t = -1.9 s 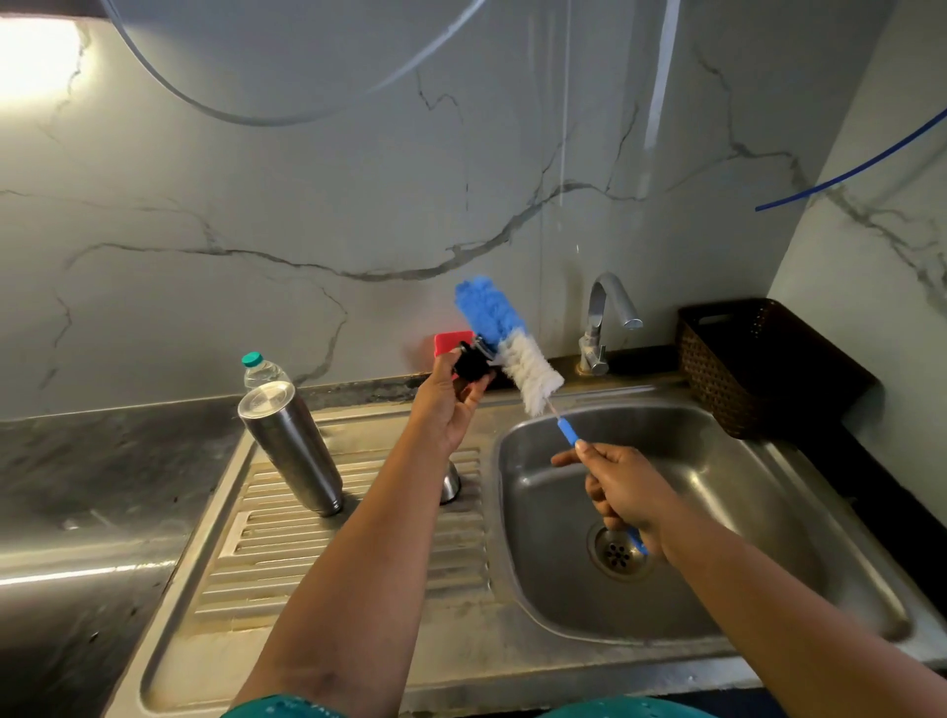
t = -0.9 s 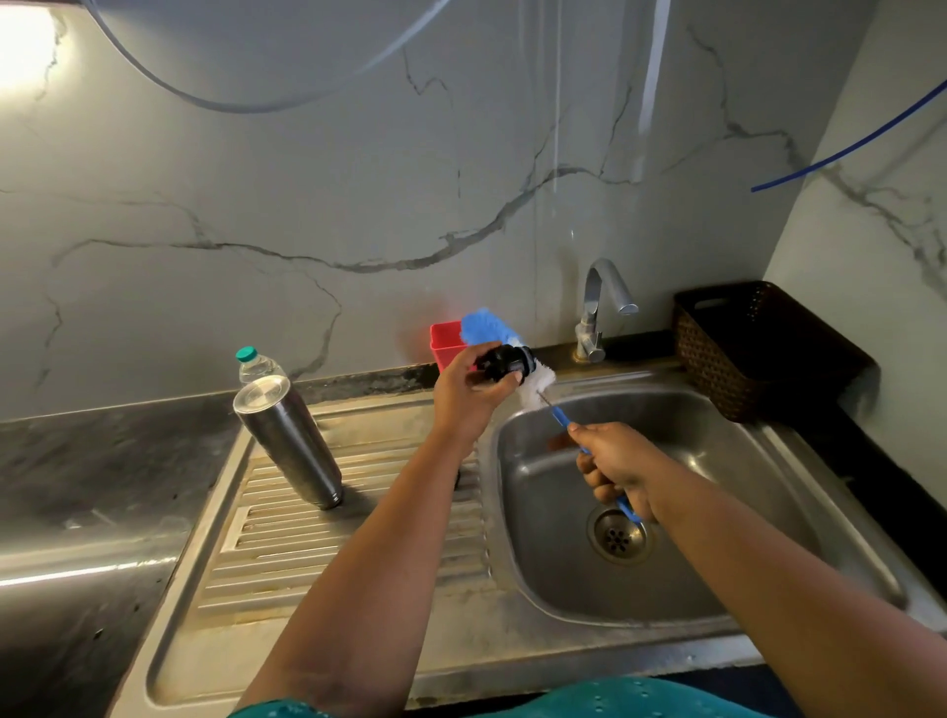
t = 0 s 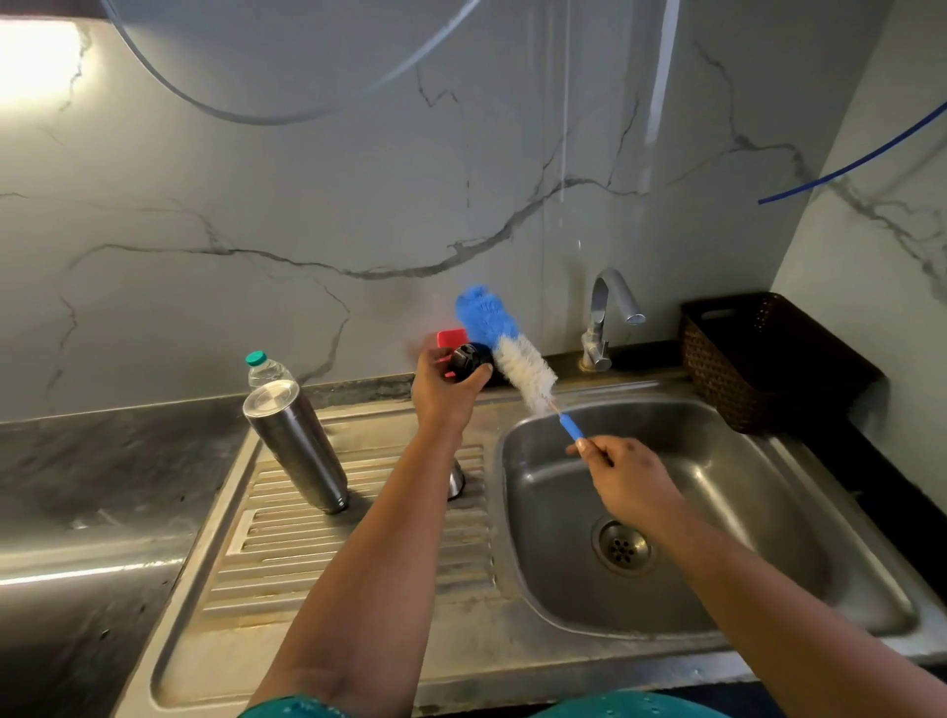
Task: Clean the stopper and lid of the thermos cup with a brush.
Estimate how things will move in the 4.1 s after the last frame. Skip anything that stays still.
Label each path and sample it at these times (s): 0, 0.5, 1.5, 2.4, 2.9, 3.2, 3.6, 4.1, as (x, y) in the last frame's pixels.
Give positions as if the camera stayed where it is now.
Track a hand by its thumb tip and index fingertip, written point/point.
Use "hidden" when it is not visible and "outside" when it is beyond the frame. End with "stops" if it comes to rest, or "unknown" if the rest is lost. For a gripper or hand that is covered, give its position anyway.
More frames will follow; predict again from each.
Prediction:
blue and white bottle brush: (531, 378) (529, 353) (550, 346) (544, 355) (548, 356) (544, 360) stops
black thermos stopper: (469, 363) (498, 371) (495, 376) (503, 382) (499, 376) (497, 377) stops
left hand: (488, 368)/(458, 353) (521, 390)/(495, 359) (525, 375)/(486, 360) (504, 367)/(506, 366) (492, 371)/(498, 367) (497, 369)/(496, 365) (489, 369)/(490, 362) (482, 355)/(475, 351)
right hand: (586, 436)/(573, 444) (587, 410)/(579, 415) (597, 411)/(578, 422) (594, 420)/(574, 433) (598, 422)/(579, 435) stops

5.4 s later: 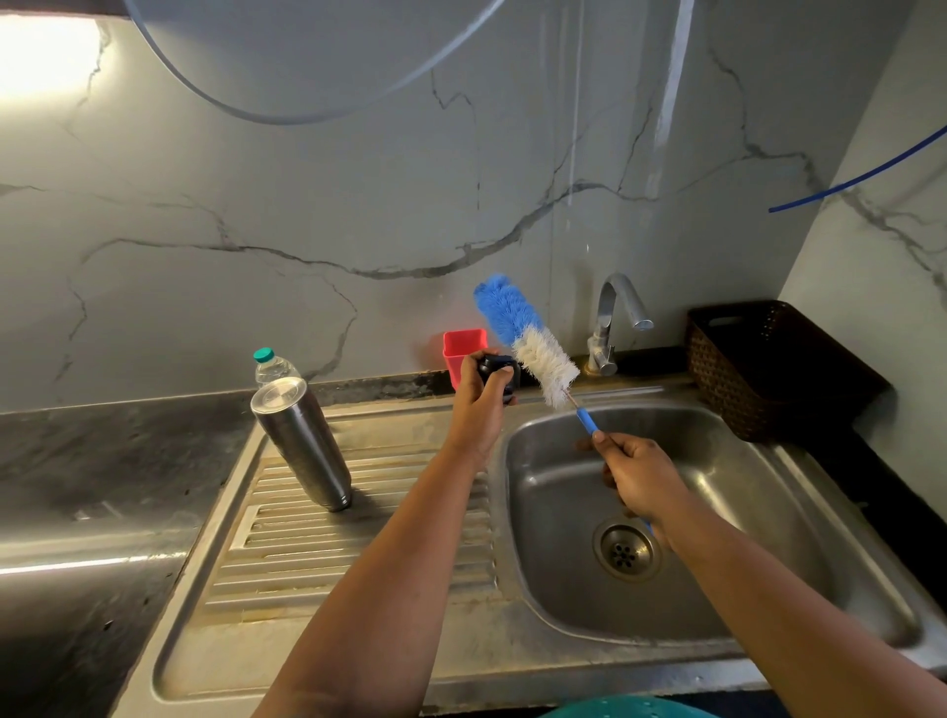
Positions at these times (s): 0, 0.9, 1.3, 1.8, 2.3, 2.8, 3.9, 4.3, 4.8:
blue and white bottle brush: (549, 367) (546, 368) (547, 370) (549, 372) (529, 375) (515, 383) (536, 393) (544, 390) (527, 417)
black thermos stopper: (499, 375) (499, 381) (495, 382) (505, 380) (499, 382) (494, 390) (489, 368) (512, 406) (485, 425)
left hand: (506, 372)/(505, 357) (491, 352)/(487, 355) (538, 388)/(492, 361) (502, 372)/(507, 359) (521, 397)/(493, 365) (516, 395)/(502, 361) (492, 364)/(491, 367) (511, 394)/(502, 404) (480, 422)/(470, 428)
right hand: (598, 431)/(579, 444) (596, 434)/(577, 446) (595, 435)/(577, 447) (598, 435)/(578, 447) (588, 440)/(570, 450) (578, 442)/(564, 452) (585, 448)/(568, 464) (583, 456)/(565, 470) (570, 476)/(549, 491)

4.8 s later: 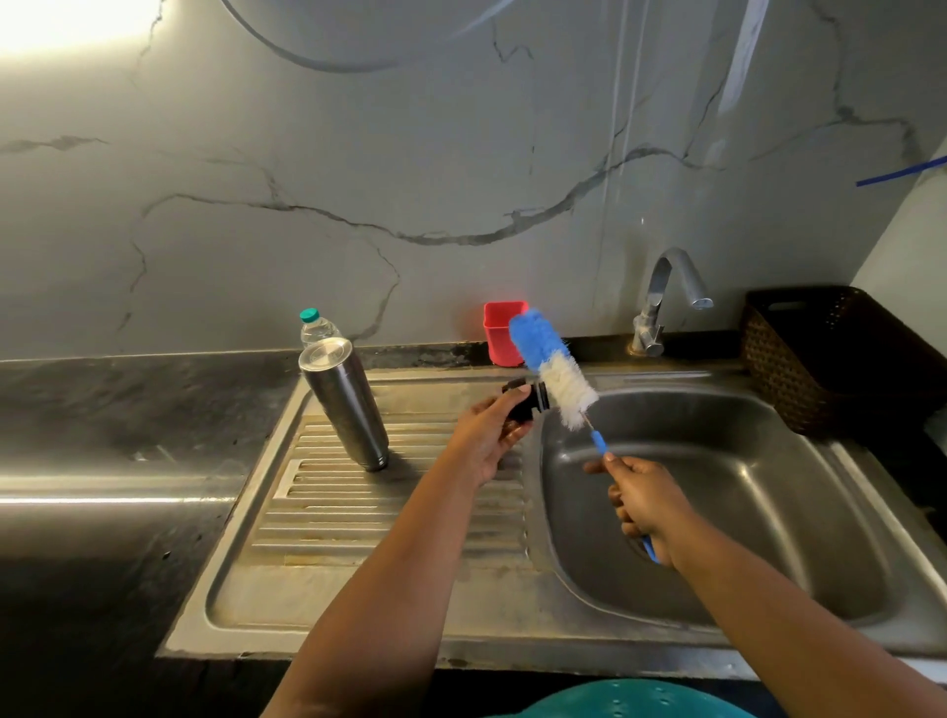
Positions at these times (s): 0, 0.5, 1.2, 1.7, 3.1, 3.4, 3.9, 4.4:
blue and white bottle brush: (571, 392) (560, 384) (545, 384) (554, 385) (617, 415) (613, 378) (607, 395) (622, 378)
black thermos stopper: (525, 398) (429, 437) stops
steel thermos lid: (475, 440) (475, 440) (475, 440) (475, 440) (562, 387) (568, 370) (555, 363) (564, 364)
left hand: (522, 394)/(510, 399) (432, 454)/(423, 414) (429, 463)/(424, 417) (496, 440)/(479, 395) (584, 411)/(554, 369) (583, 388)/(550, 351) (582, 378)/(552, 352) (583, 368)/(552, 352)
right hand: (612, 455)/(588, 468) (595, 447)/(570, 463) (580, 445)/(557, 459) (587, 445)/(564, 460) (661, 494)/(643, 507) (655, 455)/(638, 469) (656, 477)/(639, 491) (675, 456)/(650, 472)

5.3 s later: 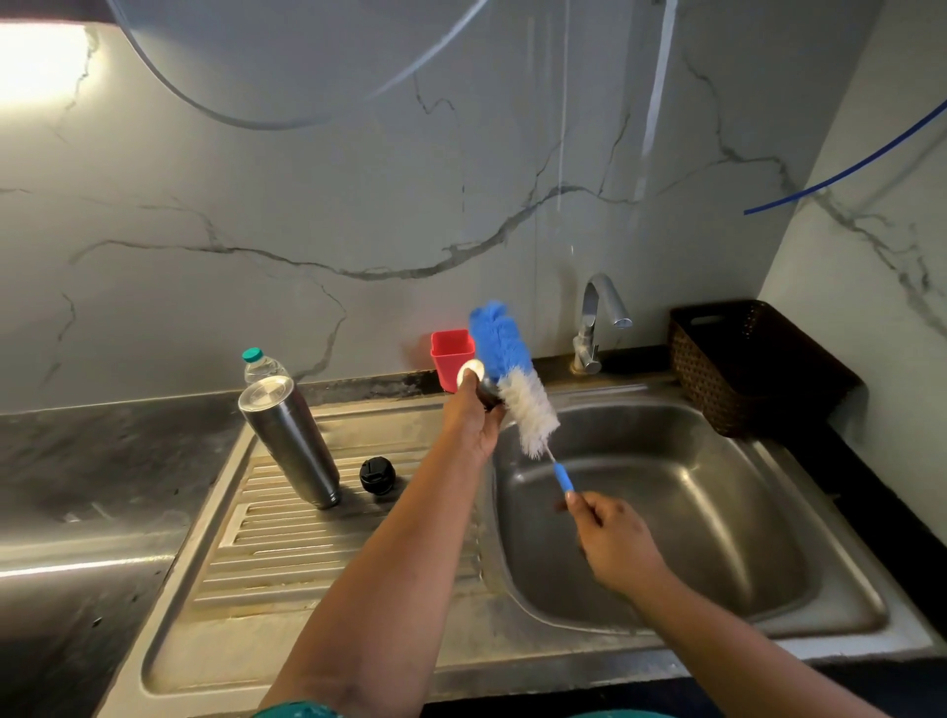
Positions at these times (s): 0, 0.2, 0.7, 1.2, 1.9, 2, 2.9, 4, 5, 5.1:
blue and white bottle brush: (531, 413) (545, 374) (552, 383) (541, 410) (525, 410) (534, 408) (517, 399) (554, 422) (541, 439) (548, 449)
steel thermos lid: (478, 382) (508, 386) (508, 387) (490, 378) (477, 389) (487, 389) (488, 399) (448, 387) (462, 411) (465, 416)
left hand: (481, 372)/(492, 378) (506, 375)/(510, 382) (509, 369)/(512, 376) (475, 370)/(484, 368) (493, 389)/(502, 390) (500, 391)/(508, 396) (494, 391)/(496, 389) (457, 417)/(445, 369) (470, 436)/(473, 397) (470, 446)/(476, 401)
right hand: (568, 494)/(553, 514) (580, 439)/(564, 457) (585, 453)/(566, 471) (578, 476)/(557, 492) (575, 491)/(566, 503) (578, 487)/(570, 499) (566, 463)/(548, 473) (647, 463)/(639, 442) (635, 477)/(626, 468) (650, 487)/(638, 472)

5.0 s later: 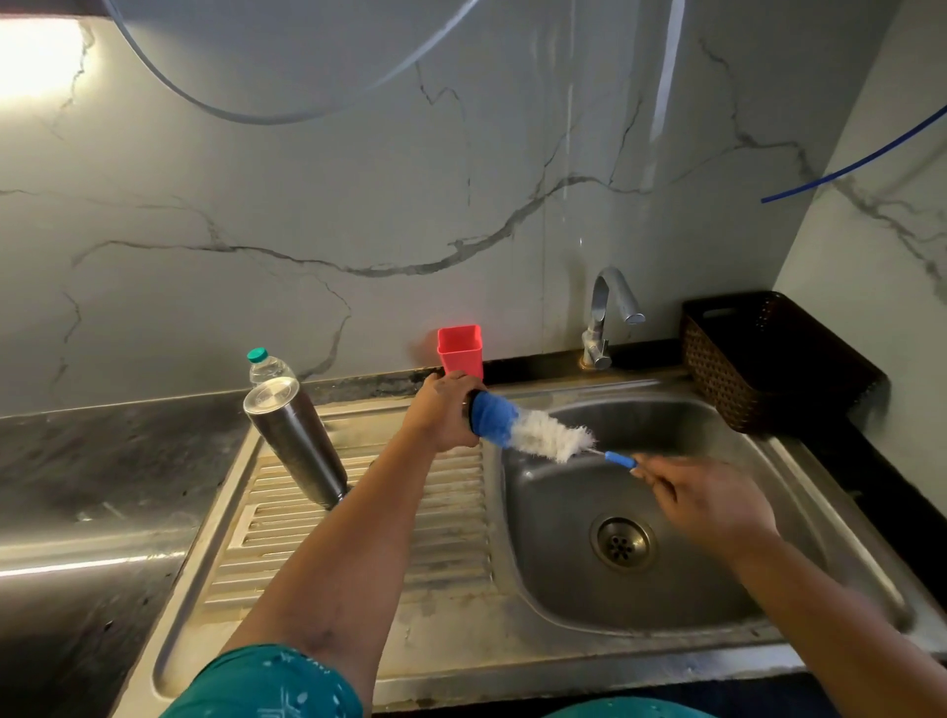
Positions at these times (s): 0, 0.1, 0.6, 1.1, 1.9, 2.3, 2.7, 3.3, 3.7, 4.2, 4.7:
blue and white bottle brush: (552, 438) (559, 449) (592, 438) (596, 429) (602, 410) (590, 412) (588, 408) (600, 399) (588, 415) (575, 422) (583, 428)
steel thermos lid: (471, 410) (473, 416) (517, 404) (520, 382) (526, 339) (507, 370) (504, 350) (518, 330) (498, 369) (489, 383) (449, 358)
left hand: (479, 436)/(481, 395) (479, 446)/(485, 400) (511, 415)/(525, 385) (508, 398)/(533, 370) (517, 329)/(517, 332) (507, 339)/(490, 362) (511, 321)/(505, 336) (522, 315)/(509, 328) (501, 336)/(489, 357) (494, 351)/(496, 369) (455, 344)/(457, 350)
right hand: (649, 478)/(640, 468) (665, 488)/(652, 472) (679, 483)/(665, 499) (683, 475)/(661, 496) (689, 467)/(672, 487) (674, 464)/(665, 467) (664, 462)/(647, 481) (675, 458)/(654, 479) (671, 465)/(663, 466) (672, 460)/(667, 454) (664, 472)/(646, 501)

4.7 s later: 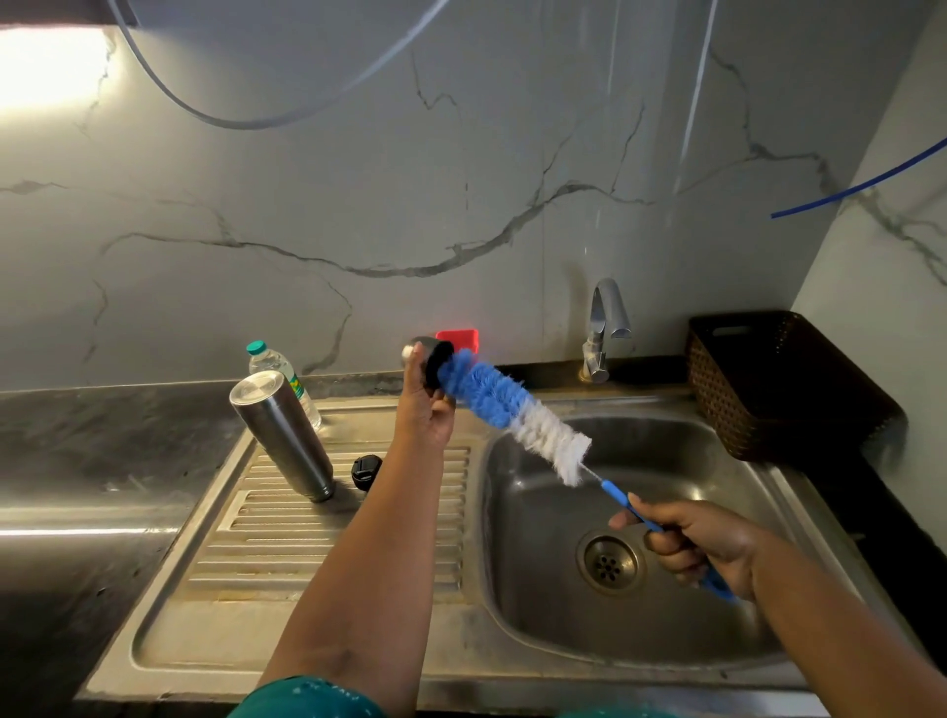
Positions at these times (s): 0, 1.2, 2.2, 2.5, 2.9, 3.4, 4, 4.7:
blue and white bottle brush: (556, 443) (491, 422) (487, 371) (483, 358) (495, 369) (492, 321) (467, 299) (438, 304)
steel thermos lid: (428, 363) (451, 417) (430, 425) (431, 456) (426, 471) stops
left hand: (436, 348)/(443, 354) (486, 432)/(459, 406) (450, 433)/(414, 411) (444, 473)/(416, 444) (434, 485)/(414, 461) (434, 432)/(415, 411) (411, 356)/(401, 328) (409, 359)/(399, 339)
right hand: (634, 495)/(615, 523) (551, 471)/(538, 490) (553, 415)/(552, 428) (545, 402)/(543, 413) (554, 408)/(555, 421) (569, 348)/(573, 355) (496, 259)/(499, 258) (458, 245)/(453, 235)

